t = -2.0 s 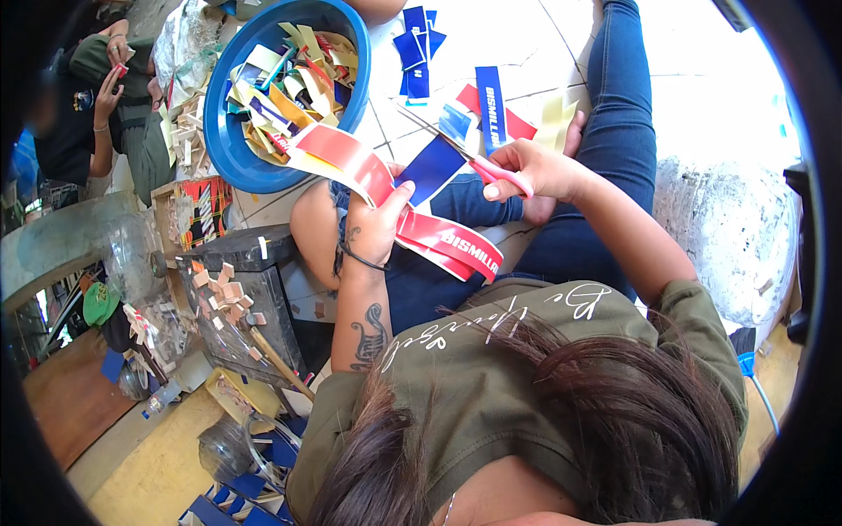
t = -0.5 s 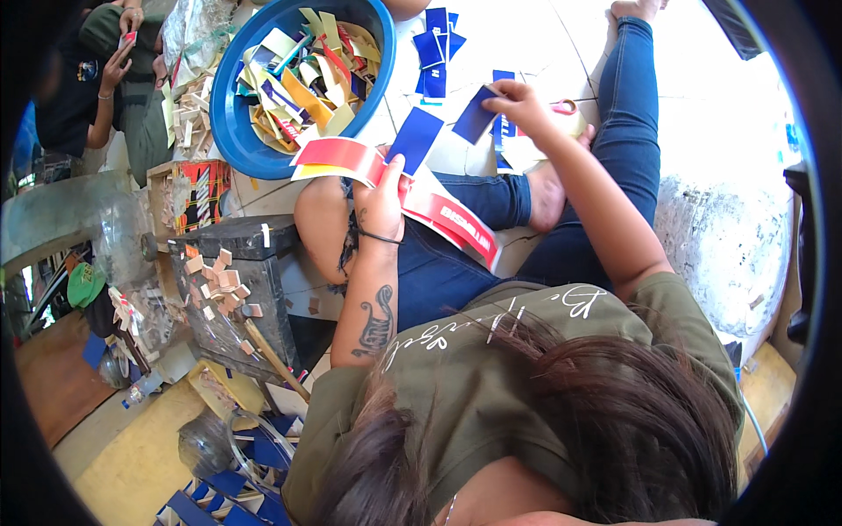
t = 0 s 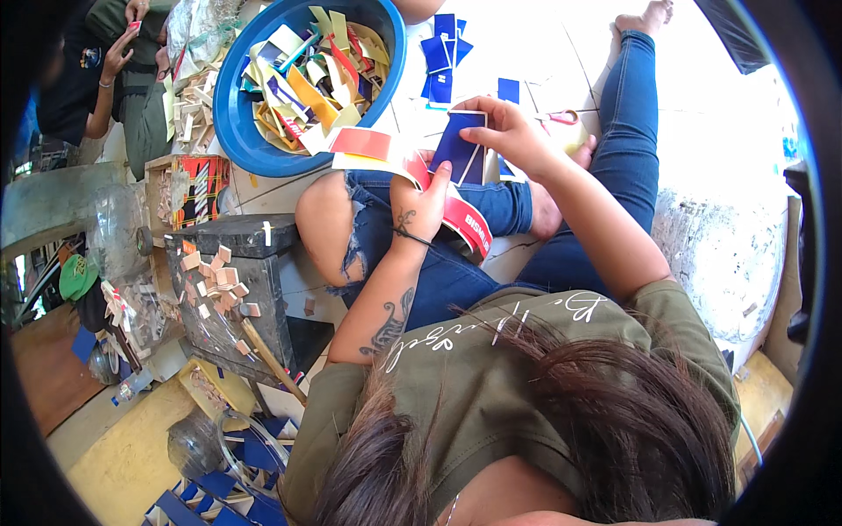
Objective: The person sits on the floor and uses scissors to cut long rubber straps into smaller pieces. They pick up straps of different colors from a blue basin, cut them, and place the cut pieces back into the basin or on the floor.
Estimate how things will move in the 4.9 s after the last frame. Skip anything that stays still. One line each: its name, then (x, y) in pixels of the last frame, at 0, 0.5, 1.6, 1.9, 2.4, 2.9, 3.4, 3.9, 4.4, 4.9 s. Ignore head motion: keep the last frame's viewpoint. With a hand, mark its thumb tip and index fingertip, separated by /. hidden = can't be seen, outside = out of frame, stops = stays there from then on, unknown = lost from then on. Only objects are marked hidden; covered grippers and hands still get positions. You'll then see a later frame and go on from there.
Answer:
red BISMILLAH strip: (418, 174) (405, 170) (423, 162) (434, 160) (419, 157) (419, 160) (440, 165) (439, 175) (493, 204) (419, 194)
red BISMILLAH strip: hidden hidden hidden hidden hidden hidden hidden hidden (420, 184) (352, 175)
plain blue strip piece: (460, 155) (450, 53) (459, 163) (482, 170) (457, 153) (445, 53) (423, 58) hidden hidden hidden
plain blue strip piece: (459, 138) (452, 52) (457, 151) (478, 164) (449, 108) (450, 32) hidden hidden hidden hidden
blue BISMILLAH strip: (508, 95) (508, 95) (507, 107) (513, 114) (473, 201) (446, 82) stops
left hand: (443, 163)/(438, 158) (423, 154)/(424, 145) (453, 163)/(445, 163) (468, 168)/(461, 156) (453, 156)/(445, 156) (419, 146)/(443, 139) (433, 142)/(457, 140) (419, 156)/(434, 138) (445, 173)/(452, 162) (401, 179)/(390, 161)
right hand: (467, 129)/(455, 114) (460, 46)/(449, 33) (516, 69)/(516, 64) (518, 80)/(506, 72) (468, 139)/(470, 115) (459, 57)/(465, 57) (449, 172)/(455, 151) (474, 194)/(469, 201) (510, 166)/(509, 160) (543, 130)/(560, 112)

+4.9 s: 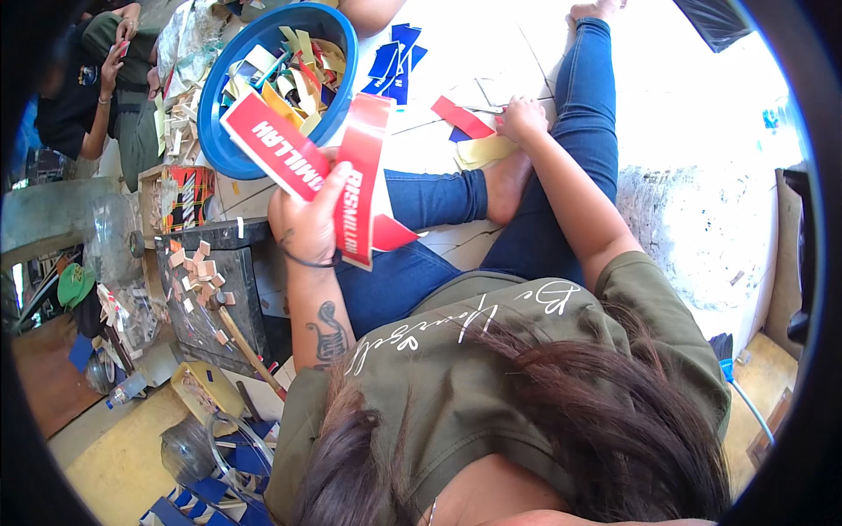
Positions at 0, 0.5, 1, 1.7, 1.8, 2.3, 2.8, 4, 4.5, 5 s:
pink-handled scissors: (500, 113) (499, 107) (504, 84) (480, 241) (475, 235) (470, 236) (469, 236) (468, 233) (468, 232) (472, 227)
red BISMILLAH strip: (359, 178) (253, 190) (338, 200) (380, 227) (385, 229) (390, 229) (396, 229) (404, 233) (412, 242) (401, 253)
red BISMILLAH strip: (300, 164) (193, 226) (267, 165) (297, 174) (298, 176) (302, 178) (306, 180) (321, 180) (340, 180) (340, 178)
left hand: (341, 165)/(333, 151) (226, 211)/(206, 183) (321, 184)/(311, 163) (363, 209)/(354, 190) (369, 224)/(362, 205) unknown
right hand: (501, 123)/(518, 105) (503, 113)/(521, 112) (512, 86)/(506, 94) (500, 296)/(484, 263) (486, 286)/(488, 258) (480, 291)/(485, 260) (482, 292)/(484, 258) (478, 286)/(497, 260) (478, 286)/(500, 257) (473, 276)/(498, 256)

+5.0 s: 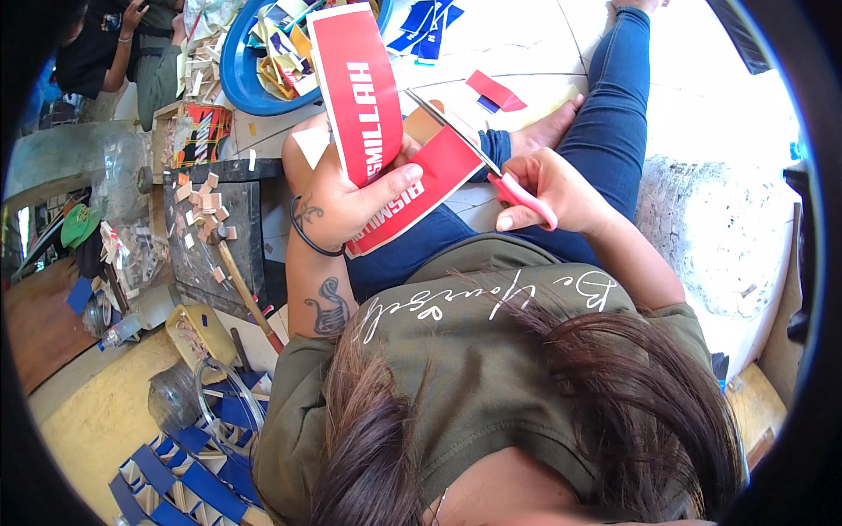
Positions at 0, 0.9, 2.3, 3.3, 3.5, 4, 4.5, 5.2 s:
pink-handled scissors: (496, 172) (468, 105) (493, 57) (539, 176) (513, 182) (495, 168) (497, 166) (491, 152)
red BISMILLAH strip: (418, 191) (388, 152) (420, 187) (408, 202) (406, 203) (408, 214) (409, 215) (415, 210)
red BISMILLAH strip: (363, 105) (361, 181) (404, 209) (351, 90) (351, 91) (353, 97) (354, 97) (372, 95)
yellow BISMILLAH strip: hidden (372, 234) (394, 233) (387, 231) (385, 231) (385, 235) (385, 234) (389, 229)
plain red strip piece: (428, 125) hidden (450, 73) (427, 126) (434, 127) (439, 139) (436, 146) (437, 148)
left hand: (413, 173)/(401, 140) (342, 143)/(352, 119) (386, 120)/(406, 114) (406, 128)/(404, 119) (411, 132)/(406, 124) (416, 147)/(406, 132) (416, 149)/(407, 136) (426, 143)/(418, 131)
right hand: (492, 226)/(519, 211) (467, 110)/(474, 86) (484, 63)/(496, 49) (536, 211)/(532, 198) (523, 230)/(518, 207) (500, 216)/(515, 204) (499, 216)/(526, 207) (494, 201)/(524, 197)

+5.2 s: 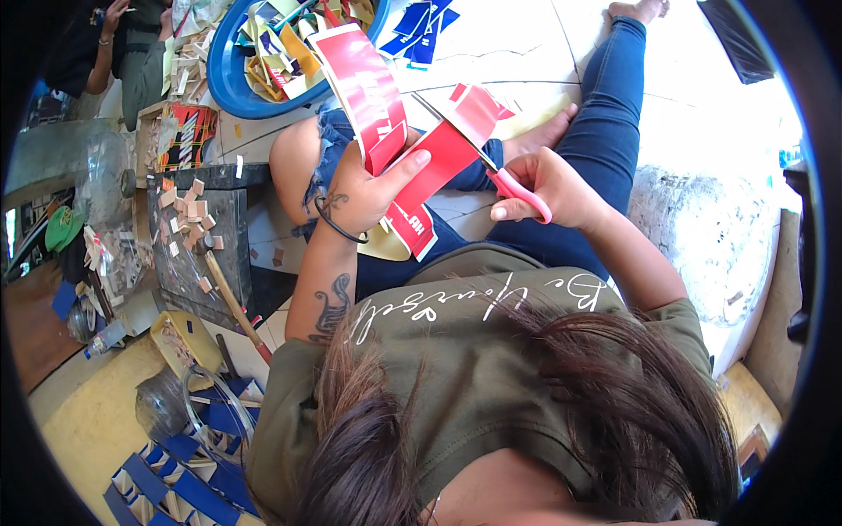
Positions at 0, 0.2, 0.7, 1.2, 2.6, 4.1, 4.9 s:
pink-handled scissors: (492, 168) (490, 164) (531, 94) (525, 80) stops
red BISMILLAH strip: (410, 224) (409, 217) (396, 196) (401, 179) (423, 191) (366, 115) (369, 126)
red BISMILLAH strip: (368, 103) (368, 100) (328, 102) (340, 102) (388, 94) (389, 67) (394, 68)
yellow BISMILLAH strip: (384, 243) (383, 240) (382, 237) (391, 233) (418, 223) (420, 210) (422, 208)
plain red strip piece: (434, 160) (432, 153) (391, 127) (393, 111) (435, 124) (410, 87) (408, 84)
short red strip piece: (474, 113) (466, 113) (461, 99) (455, 98) (438, 120) (410, 76) (412, 72)
left hand: (424, 155)/(415, 142) (424, 153)/(415, 140) (375, 123)/(372, 111) (386, 116)/(385, 104) (435, 114)/(435, 100) (406, 76)/(433, 70) (417, 74)/(432, 71)
right hand: (490, 216)/(519, 211) (488, 212)/(517, 207) (529, 105)/(546, 80) (473, 110)/(464, 80) (448, 107)/(452, 97) (456, 100)/(451, 90) (460, 105)/(458, 100)

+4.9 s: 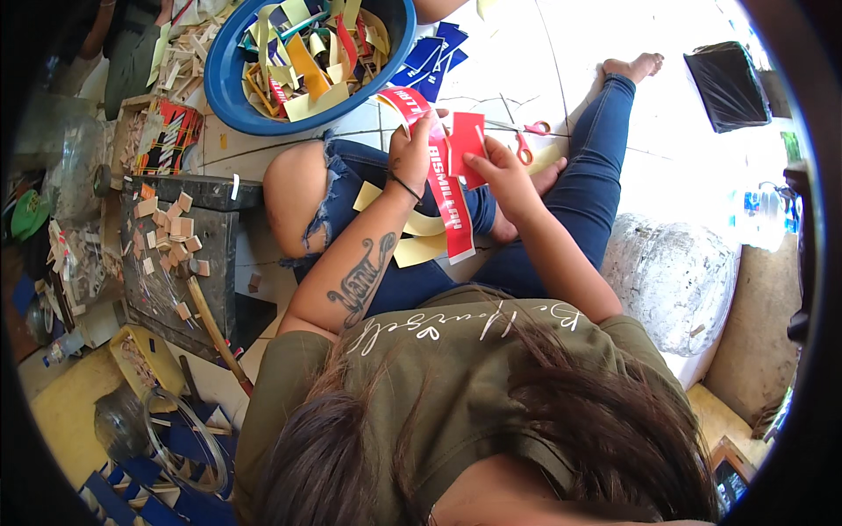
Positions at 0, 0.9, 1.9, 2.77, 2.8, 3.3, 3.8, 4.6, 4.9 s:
pink-handled scissors: (520, 131) (520, 131) (520, 131) (524, 131) (524, 130) (609, 150) (626, 151) (647, 181) (598, 189)
red BISMILLAH strip: (447, 191) (473, 177) (421, 69) (445, 81) stops
red BISMILLAH strip: (408, 105) (422, 118) (436, 158) (423, 167) (419, 163) (326, 111) (424, 166) (487, 191) (454, 191)
yellow BISMILLAH strip: (418, 250) (425, 248) (422, 253) (427, 256) (424, 258) (405, 163) (453, 208) (490, 245) (490, 235)
plain red strip piece: (466, 145) (474, 139) (435, 59) stops
short red strip piece: (468, 131) (457, 107) (449, 39) stops
left hand: (431, 115)/(444, 114) (443, 125)/(446, 127) (424, 122)/(450, 118) (401, 113)/(433, 104) (392, 111)/(428, 103) (159, 126)/(197, 25) (371, 180)/(376, 123) (498, 193)/(491, 188) (467, 154)/(461, 165)
right hand: (468, 153)/(464, 146) (479, 145)/(468, 137) (451, 60)/(469, 60) (534, 133)/(537, 133) (533, 133)/(536, 132) (566, 157)/(552, 146) (541, 124)/(543, 112) (551, 156)/(550, 126) (502, 189)/(512, 145)

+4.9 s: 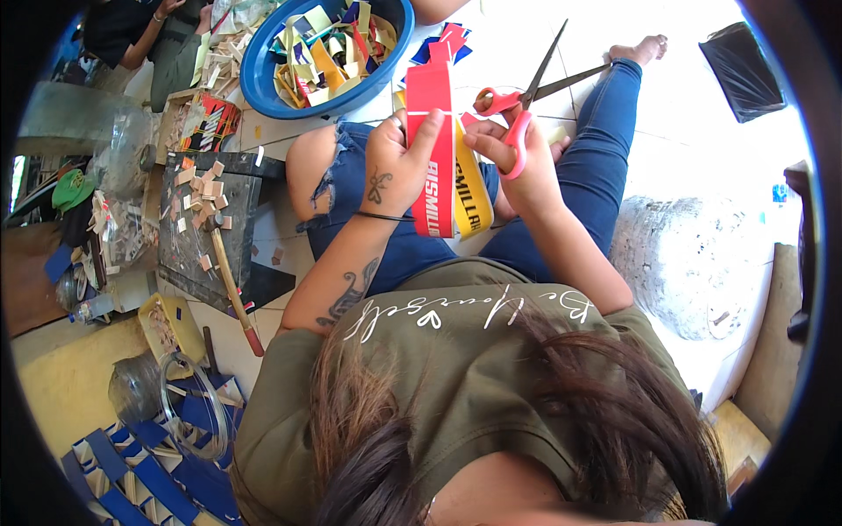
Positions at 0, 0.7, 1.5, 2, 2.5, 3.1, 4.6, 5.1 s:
pink-handled scissors: (525, 100) (495, 148) (467, 127) (457, 79) (452, 89) (455, 89) (439, 105) (449, 102)
red BISMILLAH strip: (430, 145) (412, 139) (428, 138) (456, 130) stops
yellow BISMILLAH strip: (467, 184) (456, 161) (465, 184) (414, 80) (412, 90) (419, 87) (412, 101) (414, 103)
left hand: (436, 110)/(439, 125) (366, 86)/(380, 82) (411, 101)/(417, 84) (459, 144)/(467, 124) (454, 149)/(461, 128) (457, 150)/(459, 135) stops
right hand: (470, 137)/(482, 103) (459, 170)/(485, 133) (452, 160)/(466, 126) (478, 97)/(489, 71) (487, 97)/(499, 70) (495, 99)/(504, 69) (486, 98)/(503, 73) (486, 101)/(500, 72)

